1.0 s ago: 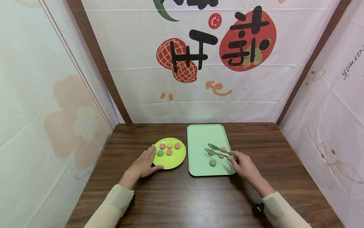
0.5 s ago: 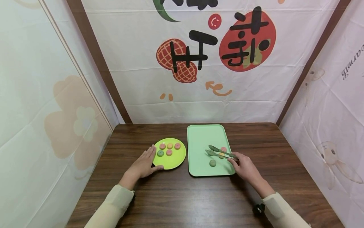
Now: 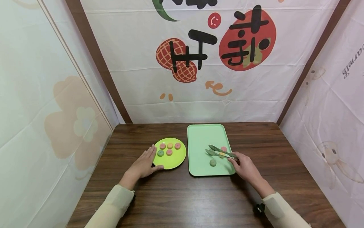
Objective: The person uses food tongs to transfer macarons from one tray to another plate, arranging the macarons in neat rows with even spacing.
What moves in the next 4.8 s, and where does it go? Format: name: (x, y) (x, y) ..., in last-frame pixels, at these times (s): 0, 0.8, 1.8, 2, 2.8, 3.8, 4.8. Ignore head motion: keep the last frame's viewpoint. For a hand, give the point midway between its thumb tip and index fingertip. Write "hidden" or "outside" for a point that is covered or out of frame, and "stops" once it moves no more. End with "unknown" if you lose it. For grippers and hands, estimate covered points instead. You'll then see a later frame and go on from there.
green food tongs: (221, 152) (220, 152) (213, 150) (211, 150) (205, 149) (196, 150) (191, 151)
green macaron: (212, 152) (210, 151) (203, 150) (201, 149) (194, 149) (185, 150) (180, 151)
right hand: (221, 157) (220, 157) (213, 155) (212, 154) (205, 153) (196, 152) (189, 153)

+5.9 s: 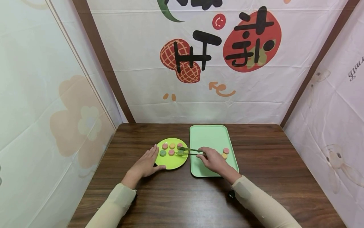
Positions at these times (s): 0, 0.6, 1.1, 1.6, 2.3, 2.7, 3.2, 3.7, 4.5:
green food tongs: (192, 152) (192, 152) (192, 152) (196, 151) (204, 150) (209, 149) (215, 150) (219, 153) (224, 157)
right hand: (190, 154) (189, 154) (191, 154) (195, 154) (203, 154) (209, 154) (215, 154) (219, 157) (224, 161)

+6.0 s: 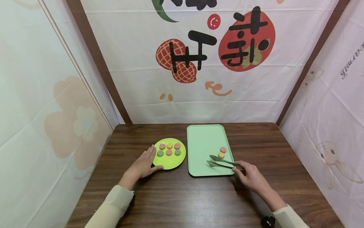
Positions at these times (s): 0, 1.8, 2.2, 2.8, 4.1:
green food tongs: (224, 163) (223, 163) (221, 162) (217, 159) (204, 156)
green macaron: (212, 163) (211, 162) (209, 161) (205, 159) (192, 155)
right hand: (225, 167) (226, 167) (223, 166) (219, 163) (205, 159)

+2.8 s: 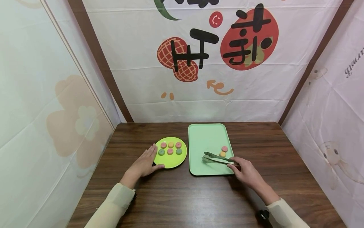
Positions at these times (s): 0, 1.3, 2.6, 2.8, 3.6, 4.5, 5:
green food tongs: (218, 159) (205, 155) (189, 155) (186, 156) (179, 157) (173, 158) (172, 158)
green macaron: (206, 158) (193, 154) (177, 155) (174, 155) (166, 157) (161, 159) (160, 159)
right hand: (220, 163) (206, 159) (190, 158) (188, 158) (179, 160) (174, 160) (172, 160)

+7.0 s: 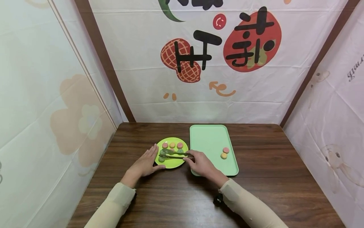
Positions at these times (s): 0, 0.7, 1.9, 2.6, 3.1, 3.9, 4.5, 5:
green food tongs: (176, 156) (189, 152) (210, 148) (221, 150) (228, 152) (236, 156) stops
right hand: (176, 157) (189, 154) (211, 152) (220, 154) (227, 156) (235, 161) (237, 163) (237, 163)

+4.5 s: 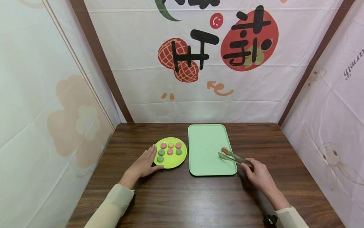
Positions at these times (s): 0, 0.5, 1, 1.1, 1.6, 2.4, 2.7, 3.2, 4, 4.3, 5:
green food tongs: (235, 158) (235, 158) (235, 158) (234, 157) (229, 156) (219, 155) (215, 155) (211, 154) (203, 154) (198, 154) (187, 157)
yellow macaron: (222, 155) (222, 155) (222, 154) (222, 154) (217, 153) (208, 152) (204, 151) (199, 151) (191, 151) (186, 151) (175, 156)
right hand: (235, 162) (236, 162) (235, 162) (235, 162) (230, 161) (220, 160) (216, 159) (211, 158) (203, 157) (199, 157) (188, 160)

